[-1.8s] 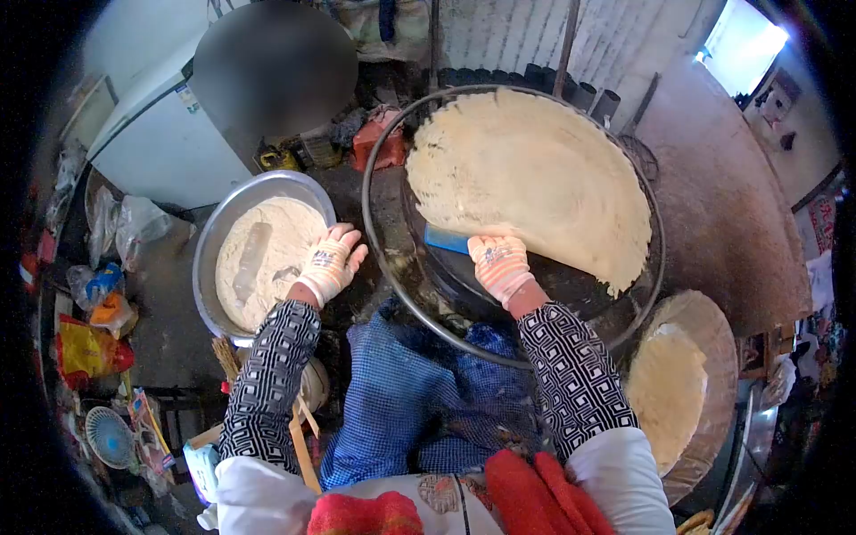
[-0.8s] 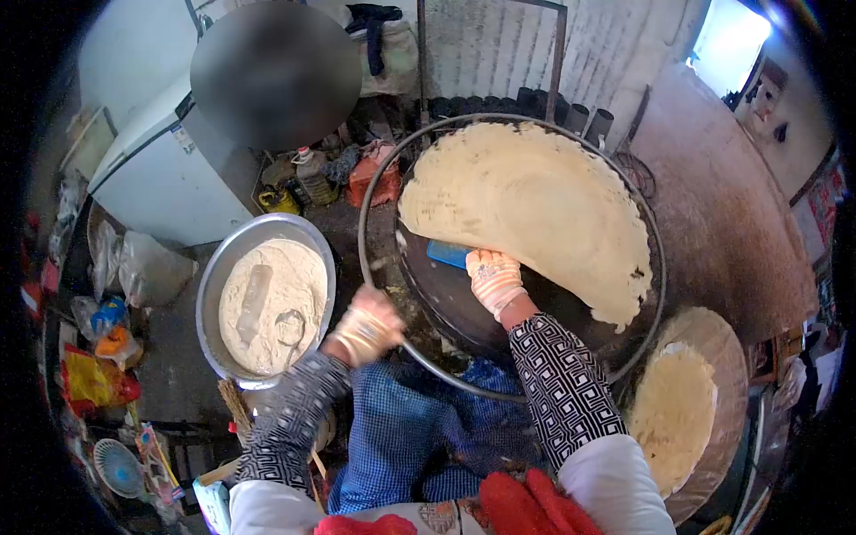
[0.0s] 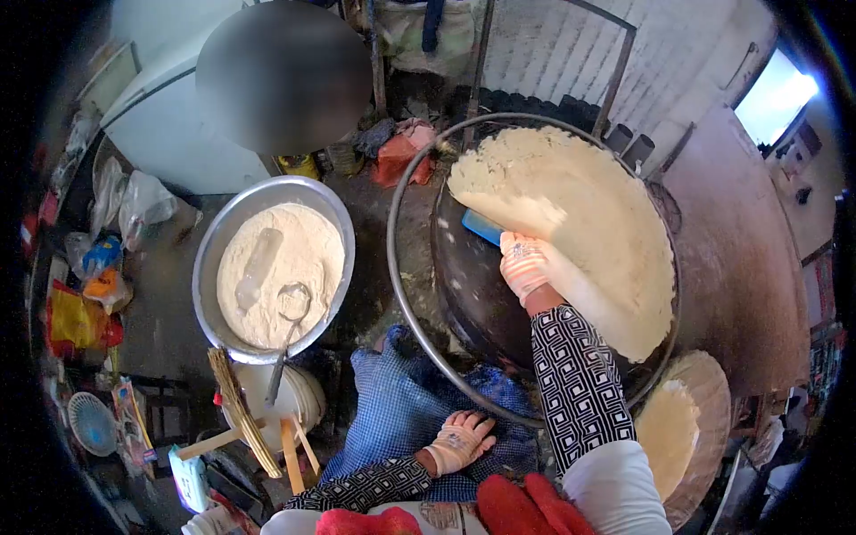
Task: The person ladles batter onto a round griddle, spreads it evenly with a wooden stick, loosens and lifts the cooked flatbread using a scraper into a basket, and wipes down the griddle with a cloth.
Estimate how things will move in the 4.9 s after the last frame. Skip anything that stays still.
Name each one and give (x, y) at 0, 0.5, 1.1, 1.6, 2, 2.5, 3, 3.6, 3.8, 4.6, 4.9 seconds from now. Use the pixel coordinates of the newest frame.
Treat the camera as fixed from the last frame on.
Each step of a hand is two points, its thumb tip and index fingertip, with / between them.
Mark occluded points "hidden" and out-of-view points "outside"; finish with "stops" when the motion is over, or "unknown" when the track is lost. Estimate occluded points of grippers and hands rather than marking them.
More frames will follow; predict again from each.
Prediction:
blue scraper: (484, 227) (487, 225) (508, 224) (538, 230) (549, 313) (550, 455) (544, 379) (572, 349) (580, 339) outside outside
large thin flatbread: (572, 225) (576, 217) (592, 230) (596, 245) (570, 259) (573, 299) (582, 288) (570, 218) (573, 249) stops
left hand: (492, 442)/(492, 422) (477, 403)/(478, 375) (511, 468)/(519, 450) (460, 451)/(462, 435) (459, 457)/(461, 442) (465, 470)/(467, 456) (460, 466)/(462, 453) (465, 464)/(464, 452) (472, 464)/(467, 457) (584, 495)/(607, 476) (562, 376)/(576, 340)
right hand: (509, 250)/(508, 243) (508, 253)/(510, 246) (525, 250)/(527, 243) (549, 252)/(554, 241) (566, 289)/(571, 273) (562, 455)/(565, 440) (560, 379)/(561, 364) (579, 278)/(583, 273) (589, 348)/(590, 349) outside outside

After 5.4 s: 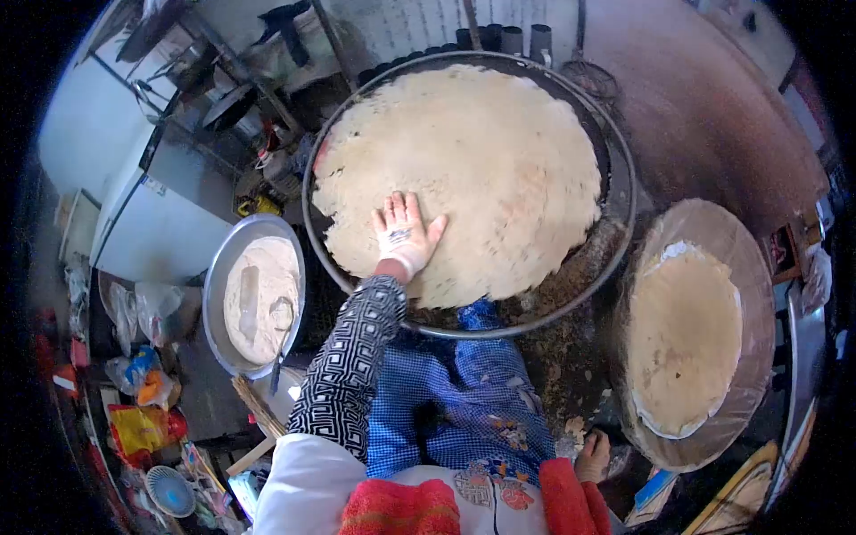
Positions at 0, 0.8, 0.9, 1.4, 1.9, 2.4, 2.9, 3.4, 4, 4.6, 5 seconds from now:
large thin flatbread: (457, 181) (500, 204) (520, 220) (791, 285) (701, 331) (688, 338) stops
dark gray square wiping cloth: hidden hidden hidden hidden hidden hidden hidden hidden hidden (579, 426) (587, 390)
left hand: (441, 220)/(408, 195) (454, 280)/(440, 249) (421, 282)/(410, 261) (439, 329)/(425, 323) (413, 328)/(399, 312) (432, 335)/(418, 325) (480, 435)/(472, 429) (497, 437)/(506, 411) (527, 438)/(534, 416) outside outside
right hand: (594, 438)/(597, 434) (594, 272)/(591, 263) (637, 276)/(632, 263) unknown

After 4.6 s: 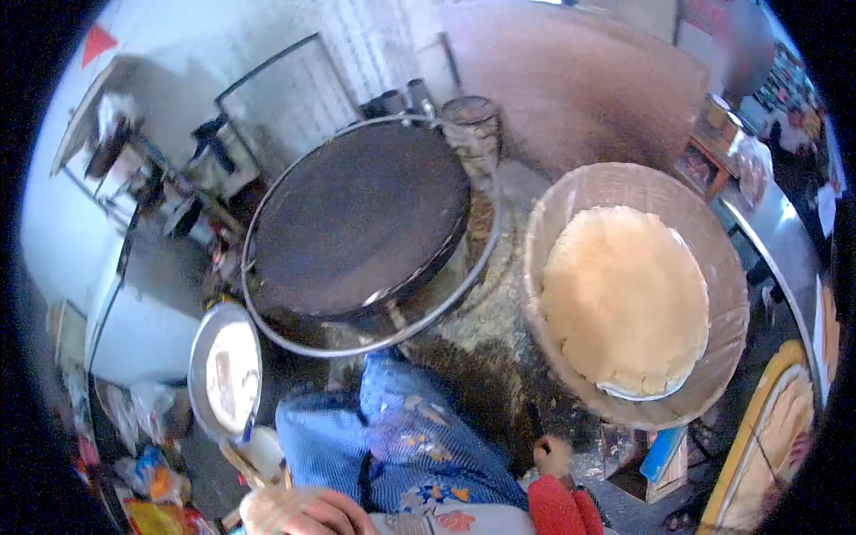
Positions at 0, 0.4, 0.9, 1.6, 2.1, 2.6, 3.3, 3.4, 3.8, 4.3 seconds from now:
dark gray square wiping cloth: (535, 419) (374, 330) (339, 275) (421, 238) (369, 260) (285, 300) (409, 236) (358, 253) (325, 293) (391, 198)
left hand: outside (138, 483)/(151, 492) (265, 452)/(261, 427) (305, 342)/(308, 327) (375, 405)/(374, 379) (283, 389)/(271, 366) (280, 336)/(279, 337) (307, 355)/(302, 359) (360, 397)/(361, 391) (301, 404)/(292, 381)
right hand: (540, 450)/(541, 447) (397, 368)/(395, 356) (316, 278)/(330, 255) (386, 241)/(410, 214) (344, 271)/(357, 253) (266, 312)/(269, 281) (391, 232)/(408, 205) (340, 251)/(352, 227) (310, 298)/(309, 265) (373, 192)/(389, 180)

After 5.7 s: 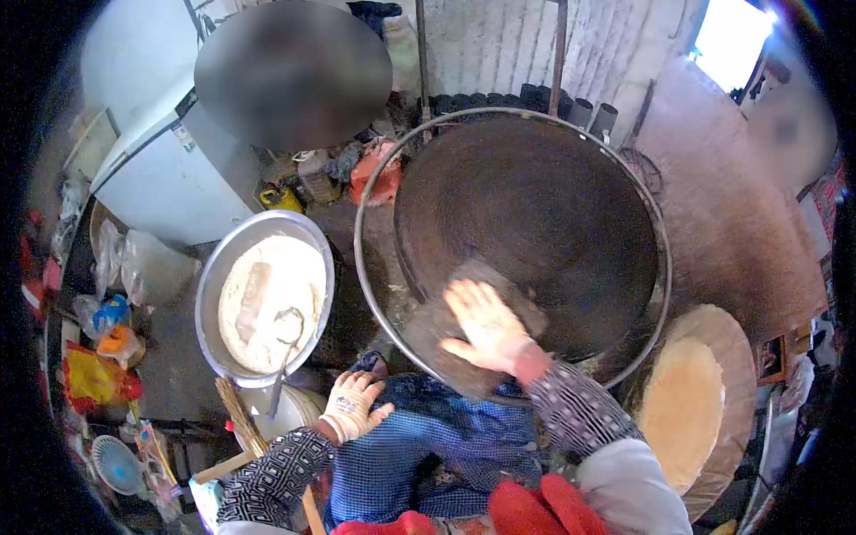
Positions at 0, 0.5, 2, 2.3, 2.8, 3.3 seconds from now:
dark gray square wiping cloth: (473, 328) (615, 244) (418, 276) (564, 335) (448, 336) (554, 468)
left hand: (390, 410)/(382, 383) (372, 411)/(363, 387) (390, 406)/(379, 371) (381, 412)/(370, 380) (389, 372)/(406, 359) (534, 493)/(530, 473)
right hand: (449, 336)/(457, 285) (609, 227)/(634, 225) (397, 270)/(420, 232) (550, 321)/(576, 289) (425, 328)/(460, 294) (540, 500)/(564, 473)

